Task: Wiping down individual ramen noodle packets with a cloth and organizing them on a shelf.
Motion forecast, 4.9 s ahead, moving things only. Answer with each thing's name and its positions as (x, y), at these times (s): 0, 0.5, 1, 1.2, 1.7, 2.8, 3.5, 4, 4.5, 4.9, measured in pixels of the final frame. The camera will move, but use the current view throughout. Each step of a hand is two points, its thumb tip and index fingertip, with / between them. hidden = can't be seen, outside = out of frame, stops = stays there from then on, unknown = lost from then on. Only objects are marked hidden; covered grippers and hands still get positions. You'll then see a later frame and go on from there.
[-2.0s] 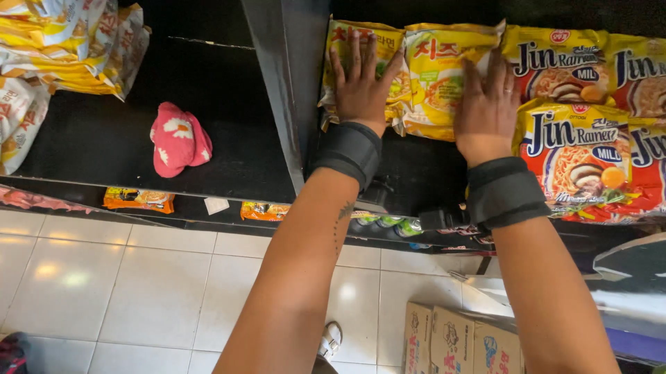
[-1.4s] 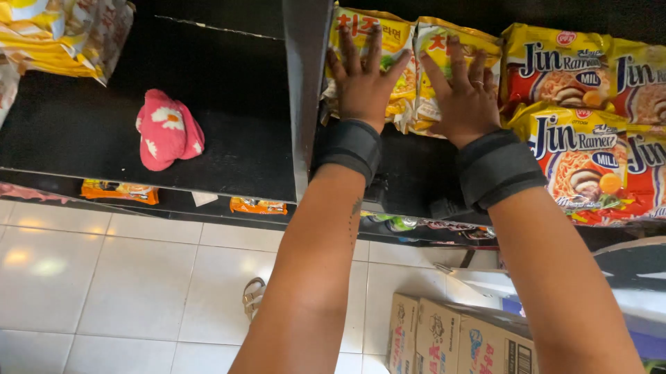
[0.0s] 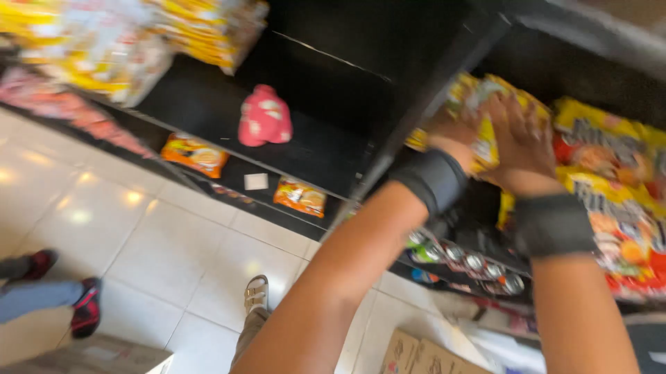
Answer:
pink patterned cloth: (264, 116) (264, 116) (264, 116) (264, 116) (264, 116) (270, 179) (301, 274) (313, 291) (404, 275) (442, 282)
yellow cheese ramen packet: (52, 31) (52, 31) outside outside (150, 49) (264, 227) (303, 242) (351, 253) (368, 261) (386, 295)
left hand: (476, 141)/(489, 103) (291, 199)/(296, 193) (35, 27)/outside (42, 16)/outside (110, 62)/(134, 34) (252, 239)/(270, 189) (279, 239)/(302, 223) (316, 233)/(350, 239) (342, 235)/(378, 245) (368, 276)/(390, 260)
right hand: (474, 174)/(498, 100) (315, 238)/(312, 206) (124, 22)/(135, 7) (116, 8)/outside (176, 75)/(197, 48) (267, 203)/(268, 179) (306, 296)/(290, 284) (317, 306)/(307, 295) (388, 293)/(393, 276) (414, 298)/(421, 278)

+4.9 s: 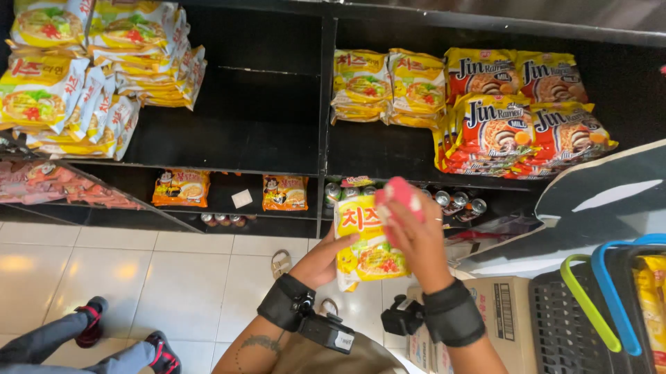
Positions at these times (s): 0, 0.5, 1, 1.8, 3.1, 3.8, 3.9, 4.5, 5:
pink patterned cloth: (402, 204) (411, 226) (382, 211) (417, 211) (297, 234) (240, 144) stops
yellow cheese ramen packet: (369, 240) (380, 224) (365, 252) (373, 226) (282, 217) (254, 218) (287, 222) (388, 184) (367, 80)
left hand: (348, 229)/(363, 213) (360, 222)/(374, 210) (360, 216)/(386, 219) (360, 199)/(390, 195) (267, 204)/(294, 198) (231, 221)/(234, 196) (265, 222)/(265, 194) (365, 193)/(357, 167) (349, 134)/(327, 117)
right hand: (388, 229)/(385, 208) (416, 233)/(419, 210) (372, 246)/(367, 228) (404, 233)/(403, 211) (300, 252)/(284, 236) (266, 199)/(262, 176) (298, 214)/(302, 185) (390, 208)/(410, 171) (379, 92)/(399, 59)

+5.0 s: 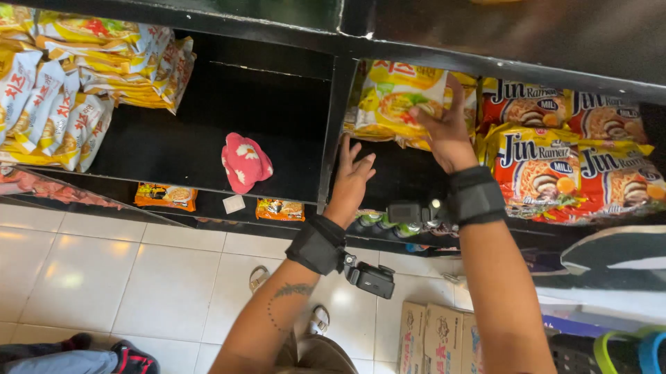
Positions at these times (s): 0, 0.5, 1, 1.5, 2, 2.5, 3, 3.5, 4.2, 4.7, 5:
pink patterned cloth: (246, 162) (246, 162) (246, 162) (246, 162) (246, 162) (246, 162) (246, 162) (246, 162) (256, 162) (267, 184) (250, 196)
yellow cheese ramen packet: (402, 97) (393, 112) hidden hidden hidden hidden hidden hidden hidden hidden hidden
yellow cheese ramen packet: outside outside outside outside outside (2, 77) (19, 82) (139, 138) (166, 164) (220, 198) (242, 215)
left hand: (372, 157)/(348, 132) (356, 142)/(367, 135) (350, 131)/(362, 117) (378, 151)/(388, 140) (186, 197)/(211, 186) (8, 124)/outside (6, 136)/(23, 129) (121, 145)/(155, 134) (162, 184)/(177, 154) (226, 229)/(245, 195) (247, 240)/(262, 201)
right hand: (414, 114)/(443, 77) (374, 118)/(379, 73) (403, 127)/(405, 103) (411, 132)/(415, 110) (232, 220)/(224, 184) (69, 104)/(89, 112) (59, 103)/(72, 108) (207, 160)/(209, 162) (241, 178)/(255, 144) (249, 201)/(251, 175) (236, 220)/(223, 201)

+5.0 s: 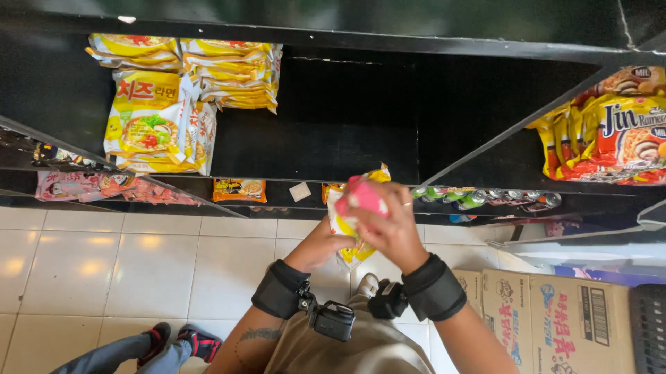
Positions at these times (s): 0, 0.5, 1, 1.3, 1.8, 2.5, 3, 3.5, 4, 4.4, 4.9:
pink patterned cloth: (363, 201) (383, 198) (387, 258) (388, 209) (406, 188) (433, 185) (370, 237) (368, 212) (374, 207) (339, 197) (318, 208)
yellow cheese ramen packet: (356, 220) (372, 242) (375, 221) (391, 258) (396, 244) (368, 236) (353, 215) (356, 246) (339, 240) (345, 246) (319, 218)
left hand: (357, 243)/(359, 203) (370, 261)/(376, 224) (354, 222)/(372, 208) (343, 226)/(379, 212) (349, 222)/(386, 211) (332, 228)/(351, 214) (342, 219)/(361, 207) (336, 221)/(359, 203) (307, 217)/(329, 188) (321, 220)/(343, 202) (303, 212)/(321, 194)
right hand: (360, 226)/(351, 210) (381, 229)/(372, 213) (395, 280)/(379, 271) (391, 247)/(378, 235) (406, 228)/(393, 211) (429, 201)/(426, 183) (379, 265)/(368, 250) (374, 240)/(363, 227) (380, 243)/(367, 229) (346, 239)/(329, 229) (330, 238)/(309, 230)

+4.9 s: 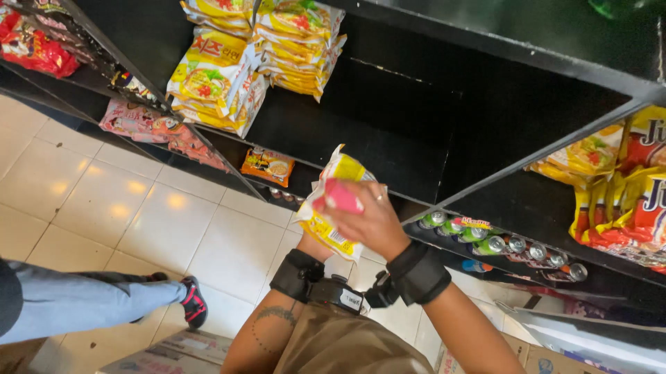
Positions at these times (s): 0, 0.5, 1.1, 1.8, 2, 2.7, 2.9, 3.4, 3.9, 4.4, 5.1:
pink patterned cloth: (340, 197) (391, 154) stops
yellow cheese ramen packet: (338, 203) (347, 219) (514, 286) (631, 132) (615, 130) (622, 121) (618, 121) (607, 124) (607, 124) hidden hidden
yellow cheese ramen packet: (298, 21) (298, 21) (298, 21) (298, 21) (298, 21) (298, 21) (298, 21) (298, 21) (298, 21) (298, 21) (322, 30)
left hand: (325, 196)/(347, 186) (334, 217)/(344, 195) (467, 283)/(491, 269) (534, 132)/(586, 97) (534, 123)/(580, 93) (519, 110)/(557, 86) (525, 110)/(554, 86) (528, 112)/(551, 86) (523, 237)/(536, 213) (314, 116)/(313, 101) (293, 57)/(310, 57)
right hand: (342, 224)/(326, 209) (374, 205)/(375, 181) (494, 303)/(515, 279) (630, 125)/(656, 108) (618, 123)/(650, 105) (549, 148)/(594, 87) (547, 145)/(592, 84) (545, 146)/(590, 83) (526, 238)/(529, 186) (366, 97)/(360, 84) (367, 51)/(378, 31)

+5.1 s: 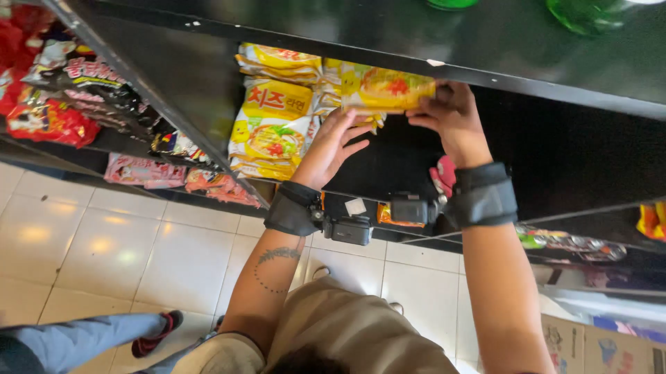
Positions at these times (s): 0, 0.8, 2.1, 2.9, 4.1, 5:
pink patterned cloth: (444, 177) (448, 182) (410, 194) (430, 198) (505, 204) (479, 180)
yellow cheese ramen packet: (387, 89) (382, 207) (396, 235) (416, 227) (446, 223) (439, 210)
left hand: (348, 115)/(355, 106) (371, 220)/(376, 192) (389, 246)/(397, 210) (385, 194)/(413, 200) (423, 218)/(432, 210) (416, 180)/(457, 191)
right hand: (427, 102)/(436, 80) (437, 201)/(456, 177) (400, 216)/(399, 198) (415, 223)/(413, 202) (498, 210)/(501, 192) (462, 195)/(465, 173)

